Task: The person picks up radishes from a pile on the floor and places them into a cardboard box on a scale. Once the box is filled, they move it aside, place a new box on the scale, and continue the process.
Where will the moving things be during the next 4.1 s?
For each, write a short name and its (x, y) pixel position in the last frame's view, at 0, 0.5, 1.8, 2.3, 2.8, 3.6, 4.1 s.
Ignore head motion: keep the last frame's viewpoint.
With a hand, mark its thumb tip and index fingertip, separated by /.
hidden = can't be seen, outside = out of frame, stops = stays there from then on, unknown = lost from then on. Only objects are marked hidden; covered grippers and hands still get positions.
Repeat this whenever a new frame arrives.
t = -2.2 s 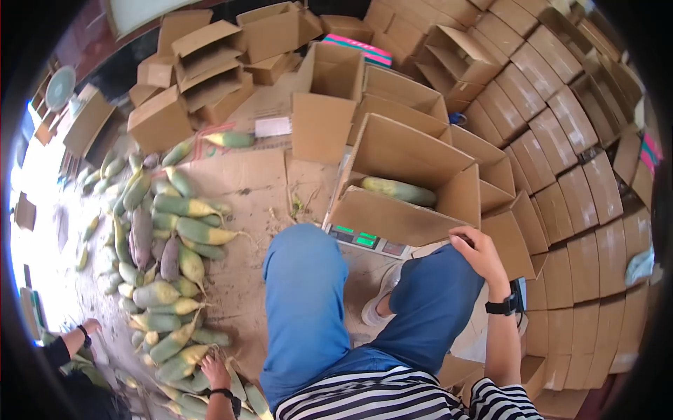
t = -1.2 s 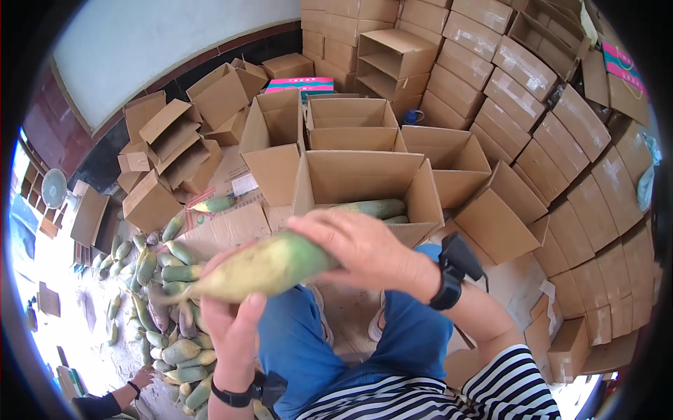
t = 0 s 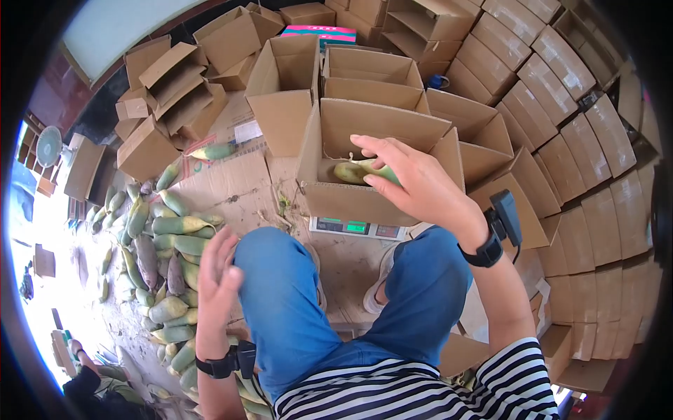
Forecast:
plump pale green radish: (168, 309) (168, 309) (171, 308) (181, 250) (334, 122) (351, 153) (351, 153)
left hand: (253, 278)/(232, 233) (251, 317)/(243, 313) (172, 300)/(180, 307) (180, 284)/(192, 258) (306, 276)/(280, 224) (300, 261)/(282, 224) (294, 264)/(277, 228)
right hand: (375, 180)/(360, 141) (354, 220)/(335, 196) (221, 270)/(209, 248) (212, 292)/(196, 226) (351, 143)/(365, 93) (385, 159)/(379, 144) (373, 177)/(377, 166)

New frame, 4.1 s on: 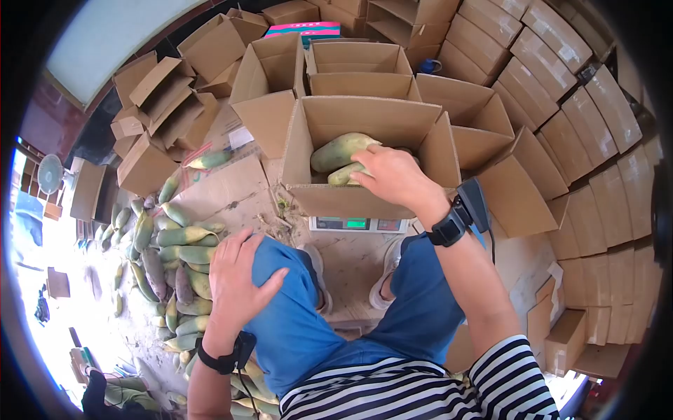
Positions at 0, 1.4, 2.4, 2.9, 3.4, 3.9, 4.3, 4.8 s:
long radish with long root: (197, 254) (197, 254) (197, 254) (206, 252) (207, 264) (300, 133) (359, 140) (339, 167)
left hand: (280, 272)/(259, 238) (269, 271)/(246, 233) (212, 286)/(209, 288) (200, 245)/(200, 258) (194, 271)/(198, 270) (218, 168)/(256, 158) (226, 237)/(231, 232) (259, 289)/(252, 288)
right hand: (356, 175)/(361, 162) (330, 192)/(333, 182) (309, 185)/(299, 172) (322, 191)/(314, 173) (303, 206)/(292, 187) (296, 165)/(311, 107) (362, 127)/(364, 136) (369, 157)/(378, 157)

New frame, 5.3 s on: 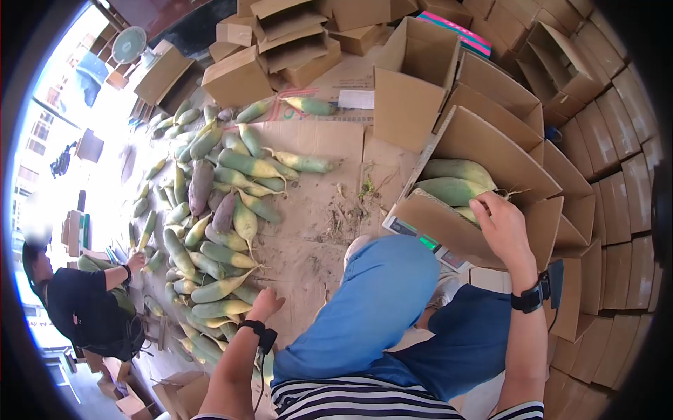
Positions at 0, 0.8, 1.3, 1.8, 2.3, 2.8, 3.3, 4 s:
speckled tapered radish: (219, 290) (219, 290) (219, 291) (255, 229) (531, 150) (482, 216) (490, 231) (490, 231)
open cardboard box: hidden (602, 283) (602, 283) (602, 283) (602, 283) (602, 283) (602, 283) (585, 305)
left hand: (284, 302)/(273, 295) (248, 284)/(246, 273) (251, 284)/(248, 283) (186, 217)/(199, 216) (463, 234)/(411, 126) (405, 280)/(408, 241) (402, 277)/(404, 240) (391, 276)/(396, 241)
right hand: (475, 206)/(480, 207) (457, 196)/(461, 193) (458, 197)/(461, 193) (443, 204)/(446, 187) (500, 193)/(540, 131) (490, 239)/(489, 201) (608, 240)/(620, 220) (613, 341)/(607, 332)

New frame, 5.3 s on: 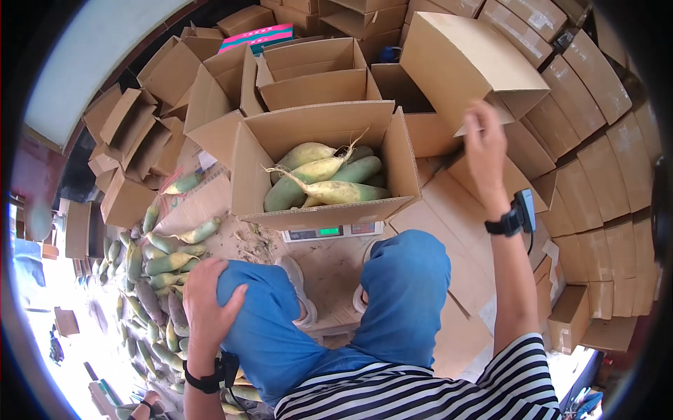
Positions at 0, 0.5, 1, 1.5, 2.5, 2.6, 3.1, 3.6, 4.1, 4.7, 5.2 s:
speckled tapered radish: (346, 193) (362, 174) (384, 147) (411, 114) (337, 193) stops
cardboard box of radishes: (324, 168) (324, 168) (324, 168) (324, 168) (324, 168) (324, 168) (324, 168) (330, 168) (355, 182) (487, 334) (460, 333)
open cardboard box: (470, 71) (370, 80) stops
right hand: (470, 115)/(472, 104) (294, 194)/(299, 187) (395, 81)/(379, 91) (527, 21)/outside (288, 169)/(285, 154) (326, 171)/(321, 154) (449, 216)/(443, 205) (400, 153)/(423, 158) (436, 185)/(447, 190) (523, 366)/(523, 372) (552, 321)/(557, 317)

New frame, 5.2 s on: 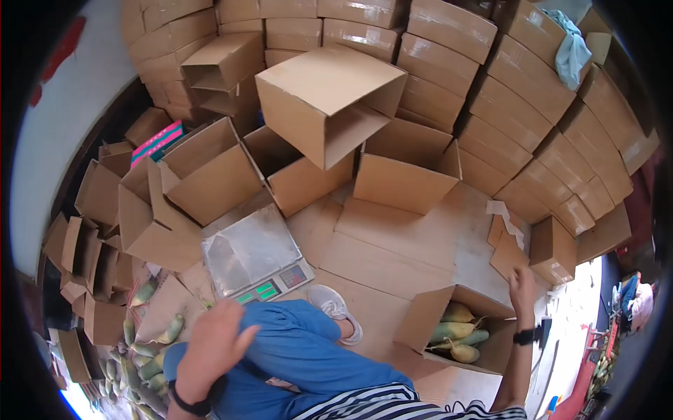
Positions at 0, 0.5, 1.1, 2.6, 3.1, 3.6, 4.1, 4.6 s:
open cardboard box: (330, 102) (329, 100) (276, 102) (245, 241) (252, 238) (220, 242) stops
open cardboard box: (155, 215) (155, 215) (155, 215) (155, 215) (155, 215) (155, 215) (154, 214) (139, 226)
left hand: (256, 333)/(240, 315) (195, 365)/(178, 357) (193, 361)/(177, 352) (192, 354)/(177, 345) (189, 351)/(175, 343) (191, 353)/(177, 348) (182, 356)/(170, 346) (181, 357)/(170, 350)
right hand: (511, 276)/(515, 269) (347, 102)/(350, 113) (306, 128)/(305, 133) (288, 168)/(294, 177) (297, 162)/(300, 173) (142, 213)/(146, 207) (145, 237)/(151, 234) (122, 255)/(122, 247)

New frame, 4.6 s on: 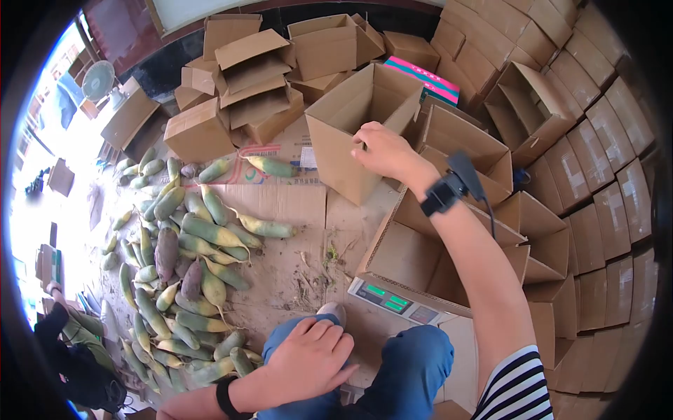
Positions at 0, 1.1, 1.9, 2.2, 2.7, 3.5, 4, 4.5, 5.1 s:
green radish: hidden outside (227, 347) (231, 345) (220, 365) (458, 239) (408, 265) (438, 282) hidden
left hand: (355, 365)/(344, 345) (106, 374)/(129, 332) (248, 356)/(229, 349) (253, 362)/(236, 352) (226, 384)/(199, 363) (360, 395)/(367, 368) (366, 385)/(368, 353) (357, 385)/(358, 357) (347, 391)/(344, 366)
right hand: (356, 154)/(361, 144) (402, 329)/(404, 304) (393, 337)/(394, 322) (397, 335)/(401, 321) (382, 339)/(386, 317) (457, 268)/(476, 231) (429, 286)/(425, 269) (440, 257)/(440, 235) (596, 363)/(592, 350)

